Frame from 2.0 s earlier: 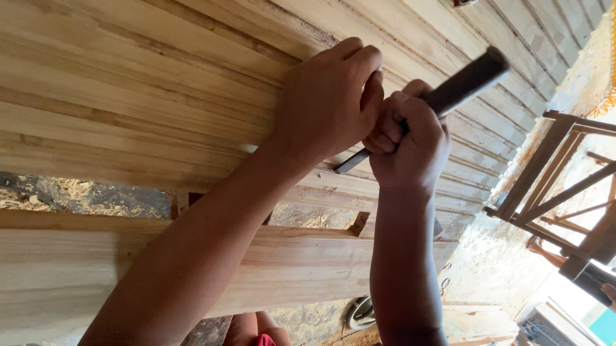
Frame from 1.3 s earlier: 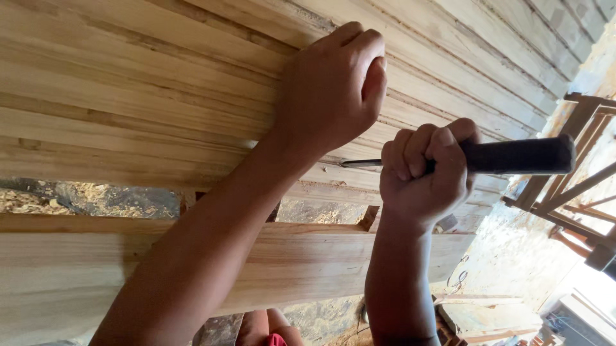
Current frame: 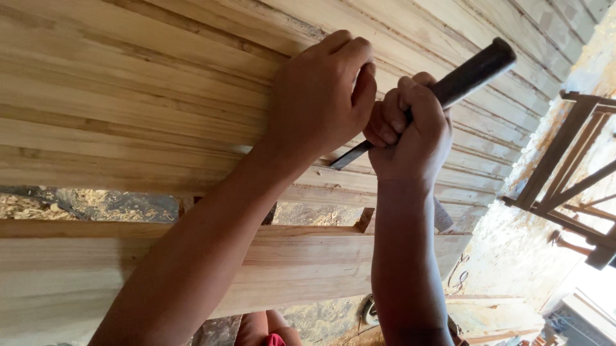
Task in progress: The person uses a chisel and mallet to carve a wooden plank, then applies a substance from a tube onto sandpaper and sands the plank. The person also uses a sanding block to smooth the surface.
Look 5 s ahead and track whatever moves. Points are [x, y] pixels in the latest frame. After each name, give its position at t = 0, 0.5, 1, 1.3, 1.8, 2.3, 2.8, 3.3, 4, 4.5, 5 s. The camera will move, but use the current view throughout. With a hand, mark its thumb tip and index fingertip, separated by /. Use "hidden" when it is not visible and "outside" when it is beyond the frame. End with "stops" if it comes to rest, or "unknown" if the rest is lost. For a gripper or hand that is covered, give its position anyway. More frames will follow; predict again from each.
chisel with dark wooden handle: [428, 103] [419, 93] [482, 199] [471, 206] [463, 219] [379, 240] [370, 241] [437, 170] [477, 130] [442, 85] [455, 87]
left hand: [370, 64]/[360, 67] [366, 64]/[357, 69] [366, 67]/[365, 69] [368, 68]/[365, 76] [368, 66]/[363, 73] [366, 73]/[361, 73] [366, 73]/[361, 71] [369, 74]/[359, 74] [366, 82]/[363, 80] [374, 75]/[372, 81] [370, 72]/[366, 79]
right hand: [407, 85]/[414, 109] [389, 85]/[399, 107] [467, 183]/[458, 202] [471, 194]/[460, 207] [462, 206]/[436, 200] [369, 255]/[370, 235] [352, 261]/[359, 237] [405, 144]/[414, 160] [480, 128]/[471, 117] [436, 105]/[460, 93] [435, 102]/[461, 85]

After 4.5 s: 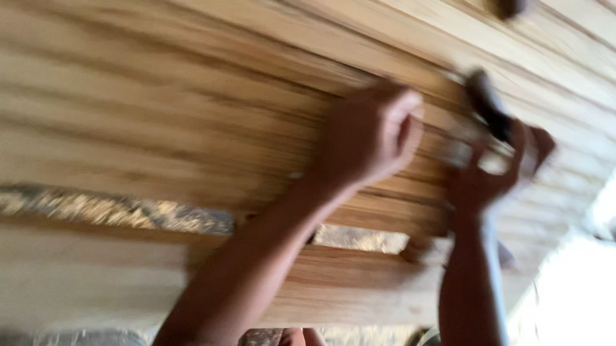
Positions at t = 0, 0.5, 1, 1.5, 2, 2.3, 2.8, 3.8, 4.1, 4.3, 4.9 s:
chisel with dark wooden handle: [496, 115] [508, 117] stops
left hand: [421, 110]/[418, 116] [416, 108]/[412, 114] [398, 145]/[393, 133] [337, 262]/[339, 238] [334, 255]/[329, 225] [337, 255]/[331, 228] [289, 323]/[297, 280] outside outside outside outside
right hand: [489, 136]/[516, 125] [486, 134]/[517, 116] [562, 204]/[587, 189] [477, 247]/[504, 240] [481, 241]/[502, 236] [479, 245]/[498, 241] [392, 300]/[421, 288] [188, 279]/[222, 245] [197, 251]/[220, 222] [198, 262]/[221, 235] outside

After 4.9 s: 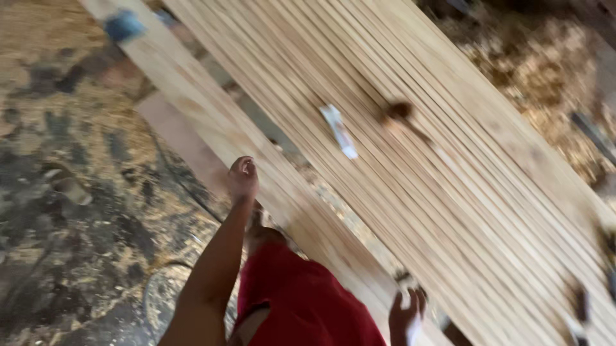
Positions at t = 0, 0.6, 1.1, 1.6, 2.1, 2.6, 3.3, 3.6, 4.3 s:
dark square metal scraper plate: [123, 26] outside [233, 74] [308, 160] [336, 145] [345, 123] [354, 110] [356, 103] [352, 103]
dark square metal scraper plate: hidden [135, 13] [242, 97] [363, 190] [329, 179] [337, 156] [343, 144] [346, 137] [342, 137]
flat wooden stirring stick: [424, 137] [424, 137] [424, 137] [424, 137] [424, 137] [417, 129] [413, 127] [422, 132] [411, 125]
left hand: [251, 158]/[251, 153] [118, 14]/[86, 18] [226, 88]/[226, 96] [307, 160]/[302, 169] [317, 159]/[320, 161] [326, 132]/[327, 140] [335, 120]/[330, 128] [337, 114]/[338, 121] [334, 113]/[329, 121]
right hand: [400, 286]/[410, 283] [321, 186]/[330, 179] [288, 147]/[303, 137] [363, 192]/[367, 196] [332, 179]/[334, 177] [426, 131]/[421, 131] [420, 131]/[415, 129] [434, 141]/[428, 139] [423, 133]/[416, 131]

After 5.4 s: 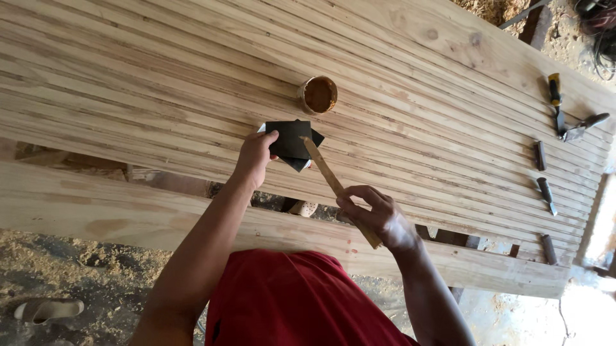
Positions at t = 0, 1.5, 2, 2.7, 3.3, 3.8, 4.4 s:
dark square metal scraper plate: [288, 139] [283, 181] [284, 173] [277, 150] [287, 149] [296, 146] [287, 150]
dark square metal scraper plate: [303, 156] [296, 196] [325, 189] [340, 188] [331, 197] [318, 210] [322, 182]
flat wooden stirring stick: [340, 191] [346, 119] stops
left hand: [275, 132]/[280, 136] [269, 174]/[276, 176] [280, 163]/[285, 160] [267, 144]/[275, 137] [279, 135]/[281, 127] [294, 138]/[297, 129] [280, 143]/[282, 147]
right hand: [341, 213]/[336, 200] [307, 198]/[301, 186] [330, 194]/[333, 183] [348, 198]/[347, 188] [334, 206]/[345, 184] [325, 212]/[323, 195] [326, 179]/[332, 175]

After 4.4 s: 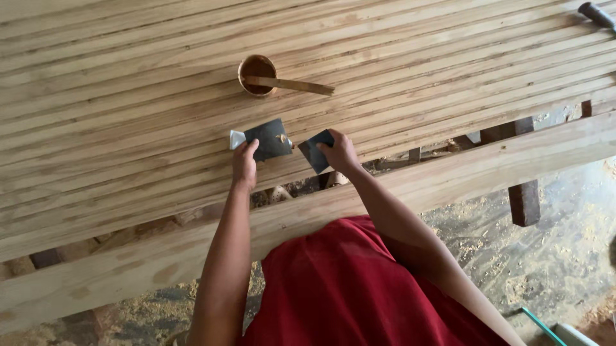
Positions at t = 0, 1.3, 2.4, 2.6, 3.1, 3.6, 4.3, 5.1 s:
dark square metal scraper plate: [268, 140] [269, 139] [334, 183] [350, 192] [449, 218] [528, 259] [525, 223] [542, 219]
dark square metal scraper plate: [318, 151] [318, 153] [409, 215] [442, 222] [575, 274] [609, 314] [590, 272] [608, 265]
left hand: [257, 138]/[262, 140] [257, 138]/[261, 138] [327, 183]/[337, 171] [346, 192]/[354, 189] [443, 216]/[450, 206] [526, 254]/[533, 247] [523, 218]/[531, 213] [537, 217]/[551, 207]
right hand: [319, 146]/[325, 138] [321, 146]/[320, 140] [414, 217]/[416, 202] [448, 224]/[447, 209] [562, 291]/[563, 277] [599, 333]/[612, 316] [590, 296]/[595, 268] outside/[615, 257]

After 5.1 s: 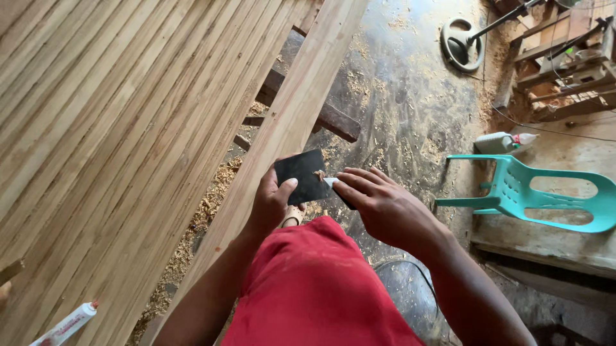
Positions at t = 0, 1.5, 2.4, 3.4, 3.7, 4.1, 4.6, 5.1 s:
dark square metal scraper plate: [301, 177] [303, 174] [388, 123] [391, 64] [365, 46] [332, 38] [306, 32] [271, 30]
dark square metal scraper plate: [338, 189] [342, 185] [434, 128] [429, 47] [395, 26] [369, 10] outside outside
left hand: [294, 181]/[299, 160] [295, 177]/[301, 166] [384, 124]/[382, 113] [387, 63]/[382, 59] [359, 46]/[352, 37] [325, 39]/[316, 35] [297, 35]/[295, 34] [266, 33]/[259, 30]
right hand: [364, 201]/[334, 181] [356, 197]/[332, 178] [448, 134]/[429, 119] [440, 54]/[418, 49] [416, 24]/[389, 26] [371, 5]/[353, 3] outside outside

